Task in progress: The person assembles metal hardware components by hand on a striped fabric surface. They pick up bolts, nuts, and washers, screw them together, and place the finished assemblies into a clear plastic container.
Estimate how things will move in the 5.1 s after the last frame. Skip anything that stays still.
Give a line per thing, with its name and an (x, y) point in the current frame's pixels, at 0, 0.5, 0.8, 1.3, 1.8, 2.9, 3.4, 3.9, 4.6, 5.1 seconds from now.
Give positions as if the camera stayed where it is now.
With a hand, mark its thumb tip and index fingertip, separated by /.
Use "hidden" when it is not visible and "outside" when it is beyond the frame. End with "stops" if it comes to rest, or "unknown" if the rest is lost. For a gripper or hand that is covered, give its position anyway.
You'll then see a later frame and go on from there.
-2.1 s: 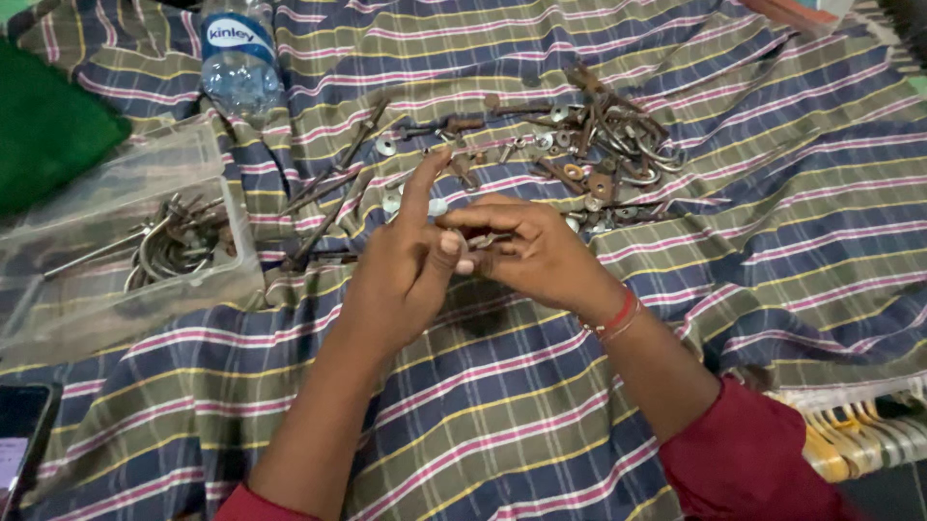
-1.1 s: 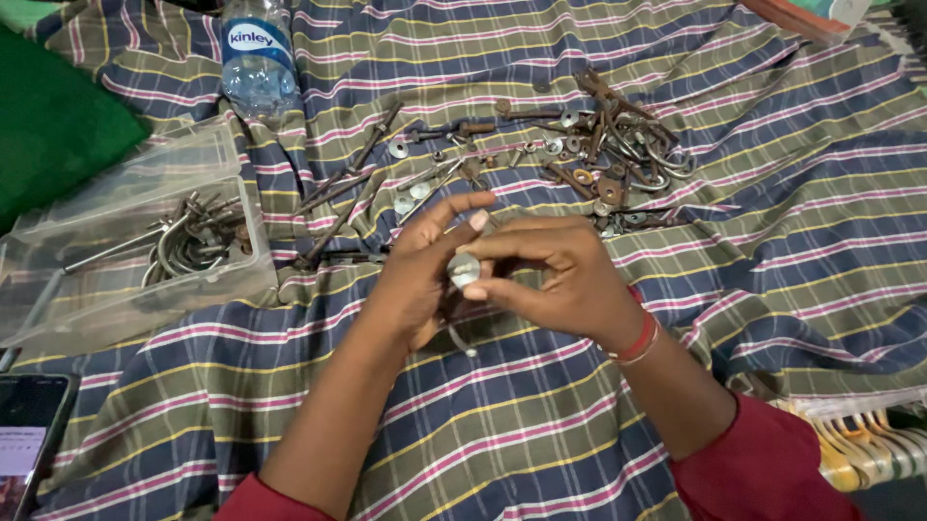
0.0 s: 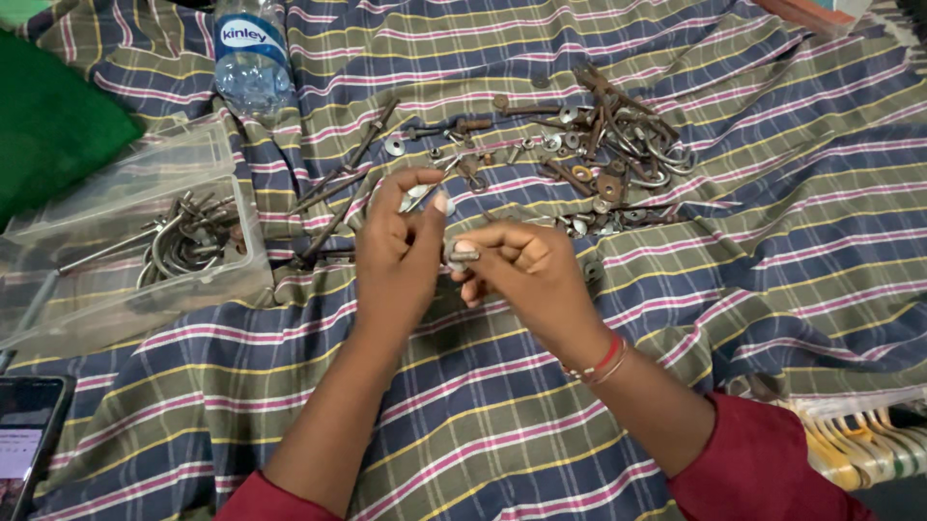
metal hook bolt with washer: (446, 256) (256, 167) (221, 164) (220, 148) (225, 143) (314, 166) (340, 173) (374, 185) (460, 221) (454, 235)
small metal nut: hidden hidden hidden hidden hidden hidden (552, 150) (547, 137) (493, 205) (491, 215)
left hand: (445, 200)/(441, 178) (243, 148)/(265, 169) (235, 146)/(218, 123) (238, 143)/(211, 140) (222, 139)/(220, 132) (322, 152)/(307, 128) (350, 169)/(337, 134) (376, 179)/(383, 154) (466, 221)/(467, 212) (474, 239)/(461, 207)
right hand: (469, 250)/(452, 245) (521, 197)/(501, 179) (479, 256)/(467, 231) (479, 232)/(467, 210) (428, 154)/(414, 140) (571, 149)/(571, 133) (571, 154)/(554, 142) (546, 145)/(549, 129) (502, 213)/(510, 184) (505, 224)/(501, 199)

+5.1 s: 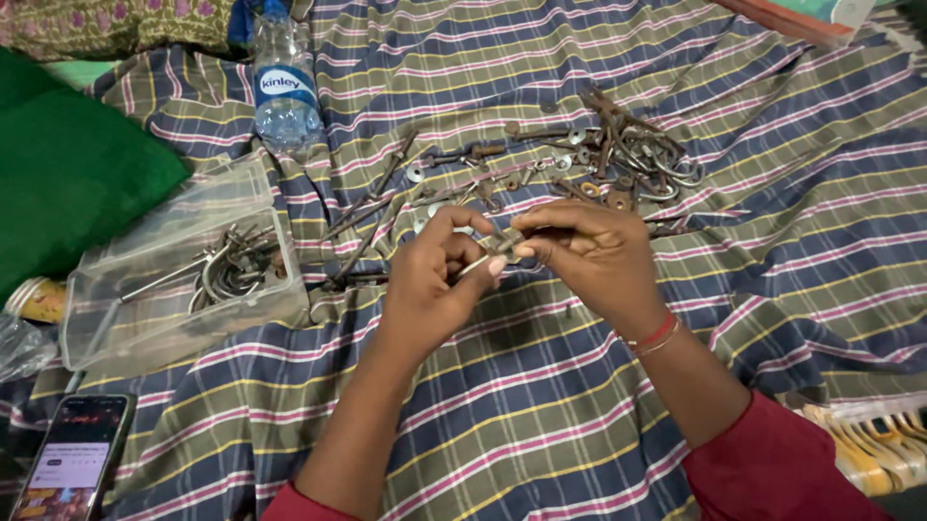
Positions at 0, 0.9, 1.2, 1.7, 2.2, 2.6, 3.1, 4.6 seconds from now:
left hand: (501, 262)/(487, 232) (505, 269)/(496, 246) (488, 259)/(479, 244) (489, 258)/(484, 246) (482, 263)/(475, 249) (490, 268)/(486, 253) (489, 263)/(480, 247) (479, 265)/(479, 249)
right hand: (529, 246)/(524, 222) (580, 197)/(556, 247) (527, 246)/(532, 238) (530, 254)/(539, 237) (523, 250)/(526, 241) (518, 248)/(519, 247) (521, 238)/(516, 251) (530, 249)/(515, 230)

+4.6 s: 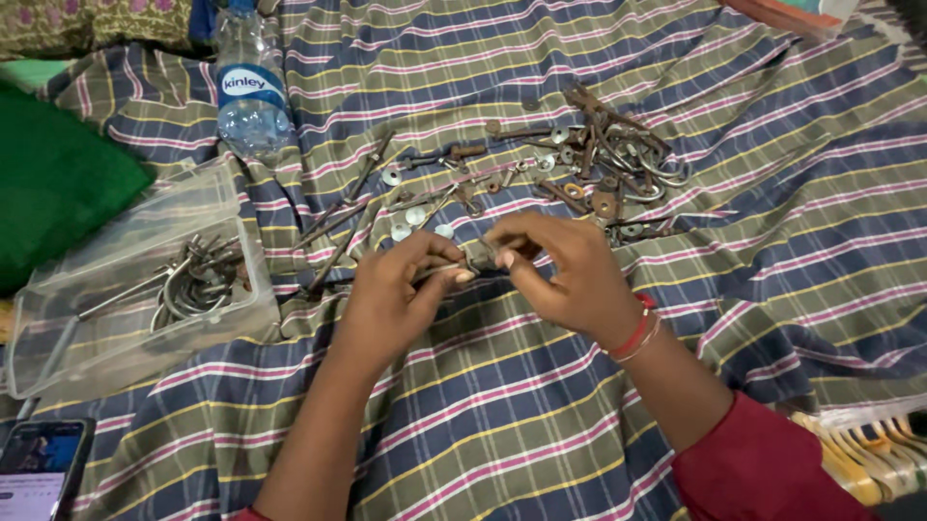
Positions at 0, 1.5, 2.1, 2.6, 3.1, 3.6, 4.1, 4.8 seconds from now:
small metal nut: (492, 255) (475, 258) (471, 260) (473, 259) (480, 260) (486, 264) (485, 268) (486, 272)
right hand: (506, 256)/(490, 236) (490, 268)/(474, 240) (482, 268)/(477, 245) (478, 270)/(479, 249) (482, 270)/(484, 251) (485, 260)/(488, 251) (486, 259)/(491, 255) (492, 274)/(495, 265)

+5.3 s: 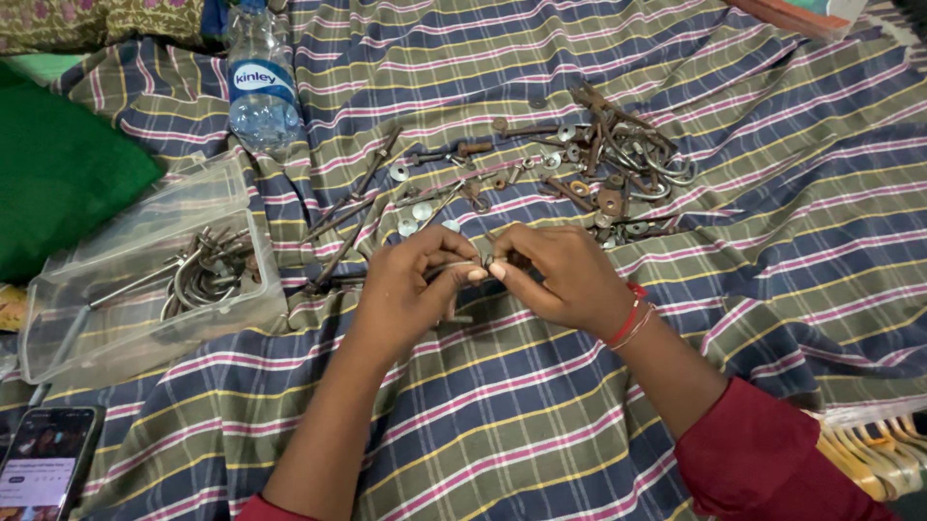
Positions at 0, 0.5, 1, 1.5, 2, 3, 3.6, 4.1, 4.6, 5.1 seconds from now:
metal hook bolt with washer: (455, 266) (461, 271) (457, 271) (456, 270) (453, 267) (463, 258) (462, 254) (416, 230) (227, 206) (172, 266)
left hand: (469, 268)/(471, 258) (478, 276)/(480, 263) (472, 275)/(474, 262) (475, 276)/(474, 262) (467, 268)/(469, 256) (462, 267)/(467, 233) (462, 257)/(450, 220) (424, 229)/(419, 202) (193, 183)/(210, 168) (158, 264)/(124, 212)
right hand: (495, 266)/(504, 257) (496, 262)/(514, 263) (498, 273)/(505, 271) (497, 276)/(504, 269) (492, 271)/(496, 257) (497, 261)/(503, 280) (497, 254)/(492, 273) (493, 273)/(489, 270) (481, 296)/(476, 285) (481, 309)/(480, 294)

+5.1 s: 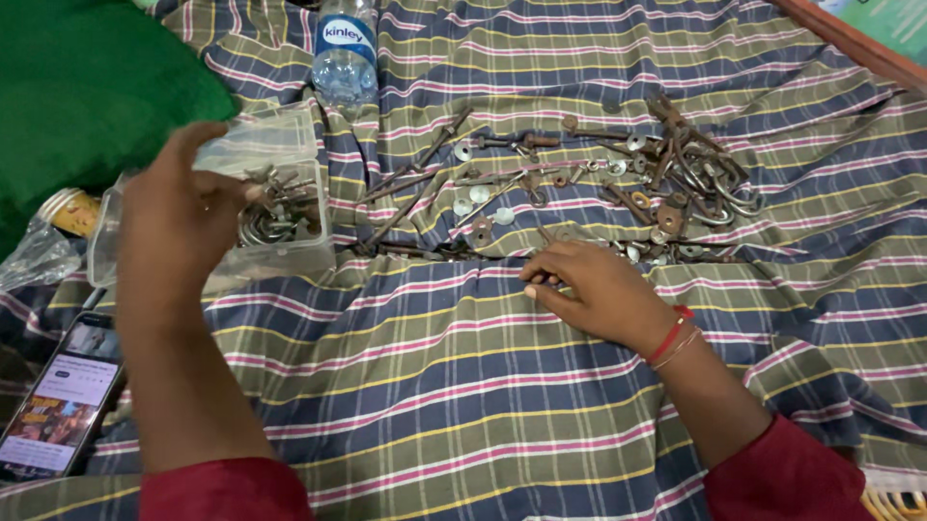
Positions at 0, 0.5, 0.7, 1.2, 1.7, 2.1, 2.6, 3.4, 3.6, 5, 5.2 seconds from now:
metal hook bolt with washer: (253, 195) (249, 207) (271, 202) stops
left hand: (238, 192)/(217, 136) (227, 179)/(232, 169) (252, 176)/(253, 163) (263, 212)/(244, 187) (258, 194)/(250, 177) (280, 180)/(268, 163) (478, 248)/(489, 228) (484, 242)/(484, 225) (482, 240)/(485, 234) (441, 190)/(447, 187) (370, 192)/(387, 193)
right hand: (530, 294)/(531, 280) (530, 294)/(529, 279) (530, 293)/(529, 278) (531, 293)/(530, 280) (535, 289)/(532, 275) (550, 268)/(546, 255) (612, 223)/(609, 213) (607, 230)/(604, 219) (607, 230)/(605, 220) (668, 221)/(671, 195) (663, 227)/(653, 199)

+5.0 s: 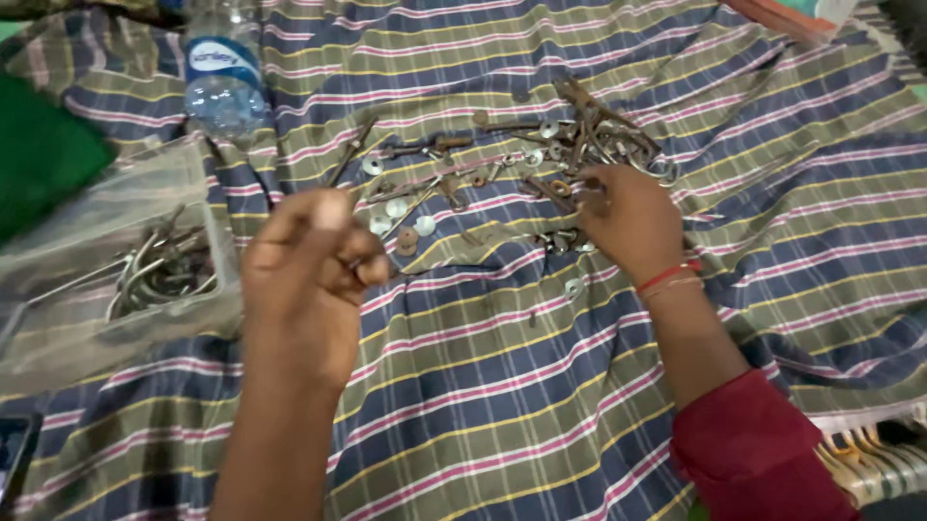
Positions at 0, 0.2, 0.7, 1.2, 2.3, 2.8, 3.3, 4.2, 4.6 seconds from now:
curved steel hook bolt with washer: hidden (658, 151) (658, 151) (649, 145) (678, 134) (707, 102) (725, 96) (486, 211) (460, 254)
left hand: (329, 211)/(336, 206) (259, 219)/(278, 218) (356, 205)/(373, 200) (325, 214)/(312, 202) (319, 212)/(317, 197) (319, 210)/(321, 196) (320, 212)/(324, 198) (469, 252)/(465, 214) (472, 258)/(475, 228)
right hand: (584, 199)/(584, 174) (581, 207)/(568, 179) (574, 211)/(560, 196) (626, 195)/(637, 141) (689, 145)/(692, 115) (737, 117)/(755, 93) (735, 114)/(754, 86) (537, 204)/(541, 183) (503, 241)/(490, 211)

